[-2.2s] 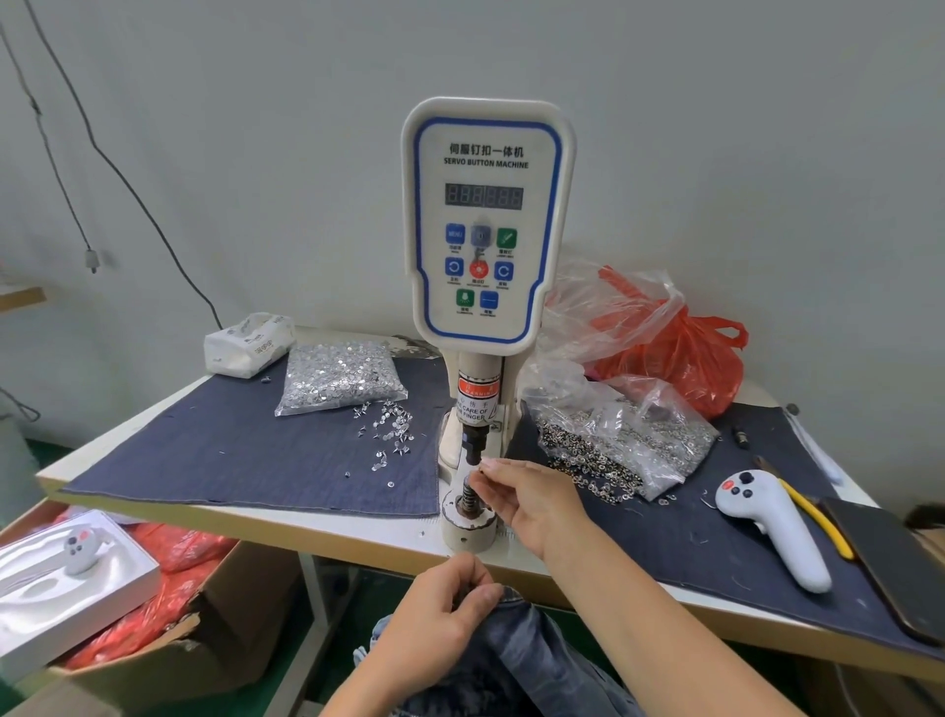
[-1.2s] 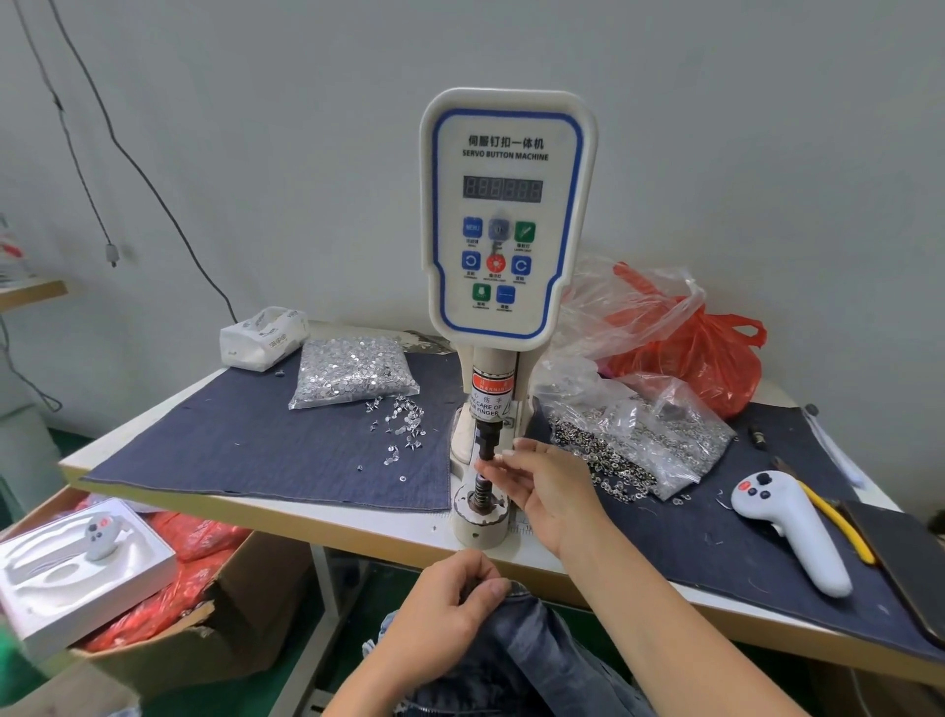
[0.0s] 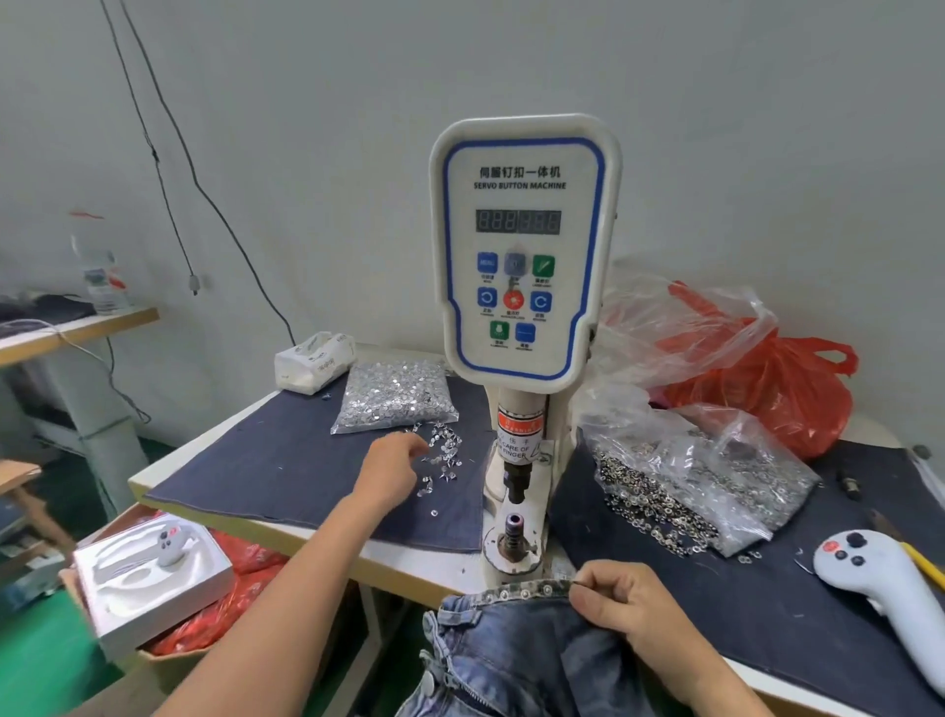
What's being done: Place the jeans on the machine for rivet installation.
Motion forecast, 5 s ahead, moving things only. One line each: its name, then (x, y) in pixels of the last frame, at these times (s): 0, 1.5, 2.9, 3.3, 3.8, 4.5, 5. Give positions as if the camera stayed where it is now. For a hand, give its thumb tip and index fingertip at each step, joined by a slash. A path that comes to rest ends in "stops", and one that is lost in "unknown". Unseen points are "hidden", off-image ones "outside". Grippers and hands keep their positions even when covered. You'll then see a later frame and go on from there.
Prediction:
blue denim jeans: (524, 658) (534, 677) (536, 683) outside outside (516, 638) (516, 637)
left hand: (397, 463)/(423, 449) (511, 514)/(520, 517) (482, 503)/(494, 506) (552, 628)/(535, 630) (539, 670)/(523, 653) (496, 526)/(496, 546) (501, 524)/(493, 547)
right hand: (562, 598)/(583, 617) (560, 595)/(582, 619) (560, 594)/(579, 617) (555, 620)/(562, 611) (557, 689)/(584, 711) (535, 527)/(548, 550) (538, 523)/(548, 542)

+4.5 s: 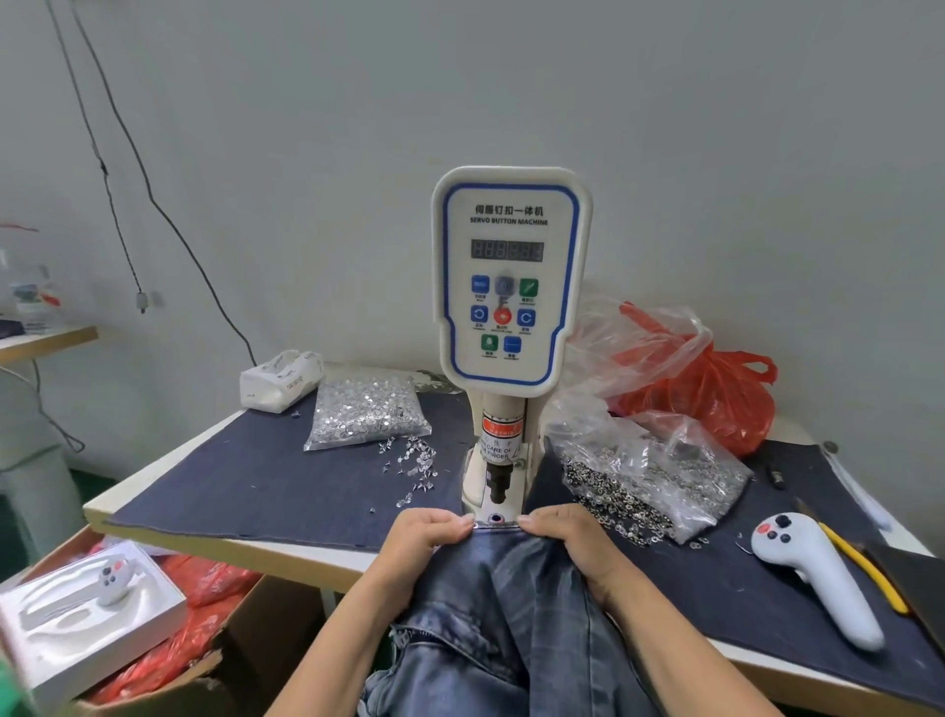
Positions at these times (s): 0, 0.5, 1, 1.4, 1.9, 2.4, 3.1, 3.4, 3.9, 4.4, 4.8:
blue denim jeans: (502, 628) (502, 627) (512, 627) (510, 625) (509, 628) (510, 628) (509, 634) (512, 652) outside outside outside
left hand: (480, 525)/(480, 544) (484, 524)/(478, 546) (482, 522)/(475, 545) (482, 524)/(477, 547) (481, 526)/(474, 548) (481, 525)/(473, 550) (485, 526)/(474, 548) (488, 540)/(474, 553) (561, 638)/(546, 634) (543, 639)/(529, 649) (524, 628)/(518, 643)
right hand: (515, 526)/(528, 544) (516, 522)/(526, 539) (517, 521)/(525, 539) (517, 522)/(528, 540) (525, 527)/(528, 542) (523, 524)/(537, 539) (523, 524)/(541, 540) (527, 522)/(541, 553) (557, 647)/(555, 634) (569, 676)/(587, 689) (632, 519)/(632, 541)

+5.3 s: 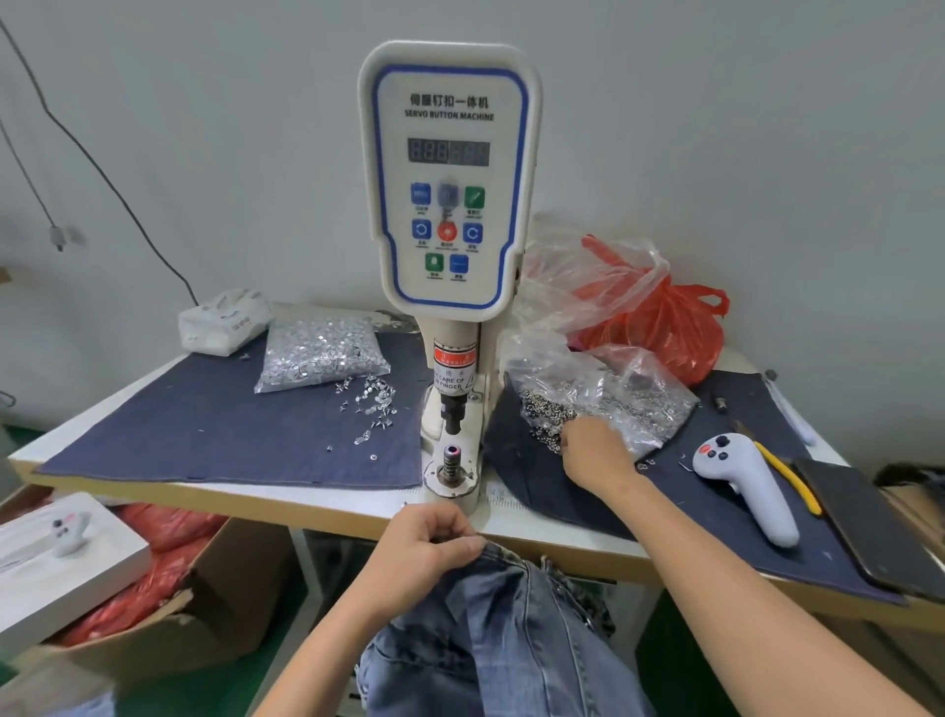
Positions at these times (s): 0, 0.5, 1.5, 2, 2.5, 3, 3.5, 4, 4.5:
small metal rivet: hidden (565, 431) (489, 496) (487, 496) (481, 504) (457, 437) (453, 436) (453, 434) hidden
left hand: (482, 543)/(475, 556) (488, 549)/(476, 566) (495, 505)/(487, 492) (479, 504)/(483, 493) (480, 512)/(476, 490) (466, 509)/(466, 512) stops
right hand: (578, 446)/(570, 449) (578, 437)/(566, 433) (487, 495)/(493, 492) (488, 495)/(482, 487) (472, 505)/(470, 510) (456, 441)/(463, 446) (450, 441)/(458, 446) (456, 437)/(450, 441) (456, 437)/(455, 438)

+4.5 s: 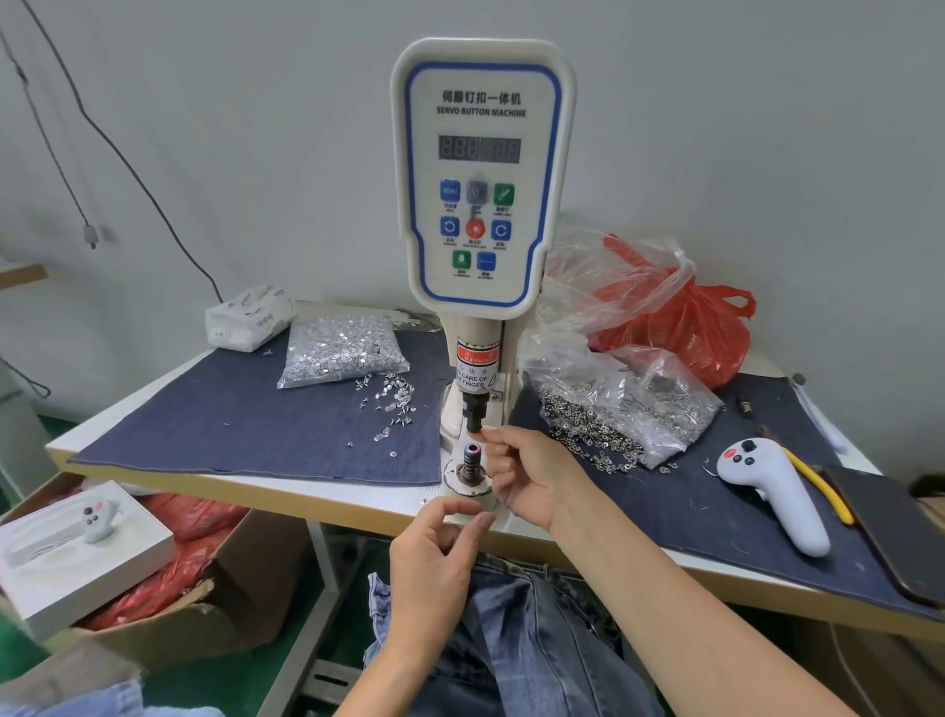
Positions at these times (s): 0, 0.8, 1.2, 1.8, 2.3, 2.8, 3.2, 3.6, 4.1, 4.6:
blue denim jeans: (517, 650) (439, 592) (457, 543) (488, 567) (494, 584) stops
left hand: (487, 514)/(483, 516) (404, 433)/(409, 447) (395, 407)/(399, 406) (389, 410)/(386, 415) (384, 415)/(402, 408) (392, 414)/(389, 420) (380, 415)/(389, 418) (394, 432)/(403, 432) (407, 417)/(403, 422) (448, 429)/(456, 431)
right hand: (477, 436)/(476, 436) (435, 524)/(456, 531) (453, 525)/(484, 545) (461, 520)/(485, 538) stops

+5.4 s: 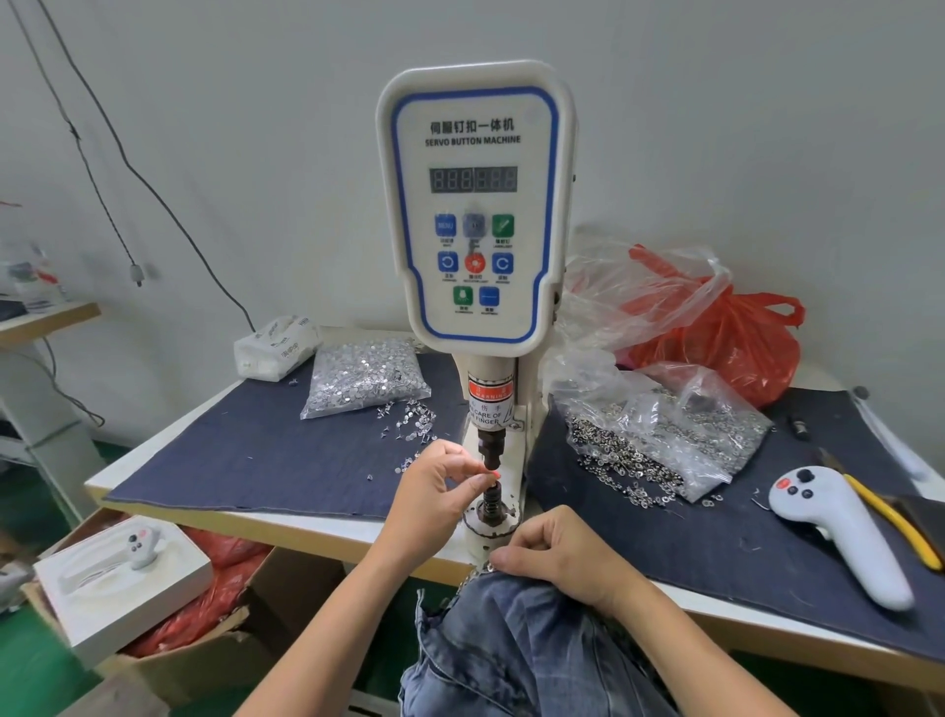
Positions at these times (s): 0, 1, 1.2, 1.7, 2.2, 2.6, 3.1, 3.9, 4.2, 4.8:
blue denim jeans: (520, 650) (521, 660) (523, 662) (514, 627) (508, 583) (502, 592) (514, 617) stops
left hand: (499, 475)/(501, 479) (516, 588)/(525, 561) (513, 575)/(489, 584) (500, 515)/(493, 546) (480, 478)/(466, 507) (483, 486)/(492, 501) (480, 482)/(489, 509) (476, 483)/(482, 511) (476, 483)/(479, 509) (478, 485)/(475, 516)
right hand: (484, 560)/(504, 580) (487, 557)/(507, 585) (487, 558)/(513, 589) (532, 562)/(551, 573) (518, 481)/(528, 507) (513, 478)/(513, 509) (513, 483)/(529, 515) (520, 488)/(534, 514) (520, 489)/(535, 513) (519, 489)/(525, 512)

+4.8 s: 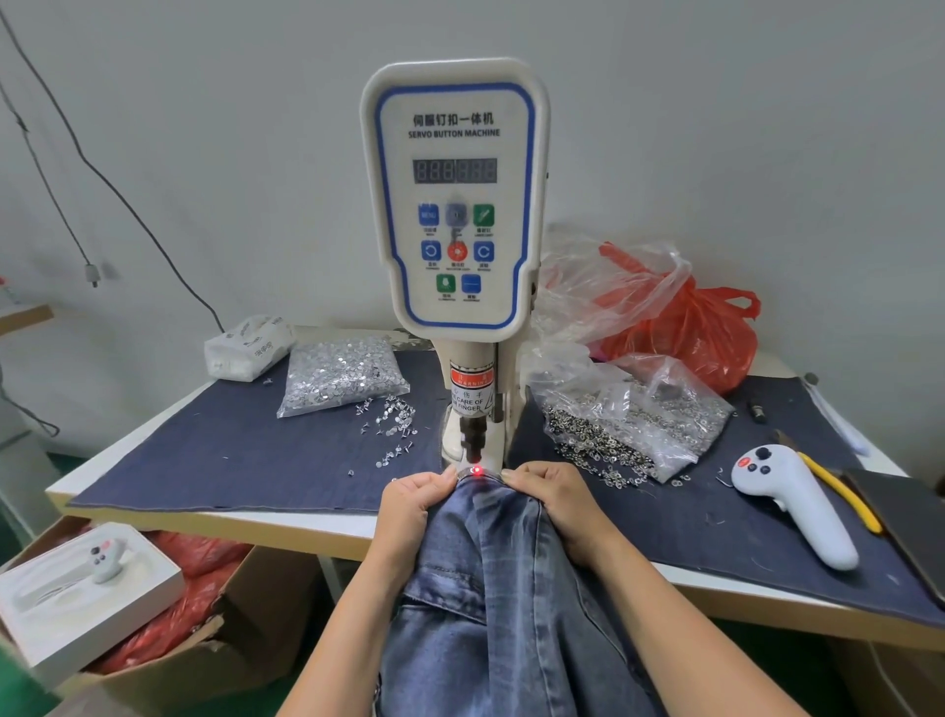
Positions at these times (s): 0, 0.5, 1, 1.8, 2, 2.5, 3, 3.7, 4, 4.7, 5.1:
blue denim jeans: (499, 599) (501, 616) (544, 698) (468, 568) (502, 601) outside outside (621, 651) (622, 668) (470, 693) (486, 687)
small metal rivet: hidden hidden hidden hidden hidden hidden hidden hidden hidden (486, 444) (489, 465)
left hand: (460, 473)/(458, 503) (466, 489)/(449, 521) (506, 536)/(496, 561) (451, 513)/(442, 529) (457, 485)/(471, 501) (479, 522)/(501, 535) (453, 587)/(472, 606) (577, 555)/(555, 587) (582, 568)/(558, 595) (448, 588)/(441, 622) (476, 570)/(463, 602)
right hand: (499, 475)/(507, 497) (499, 483)/(508, 508) (505, 543)/(506, 547) (463, 525)/(469, 529) (472, 500)/(472, 509) (496, 542)/(504, 559) (480, 593)/(482, 611) (602, 467)/(599, 476) (617, 461)/(606, 462) (494, 447)/(489, 437) (485, 470)/(494, 453)

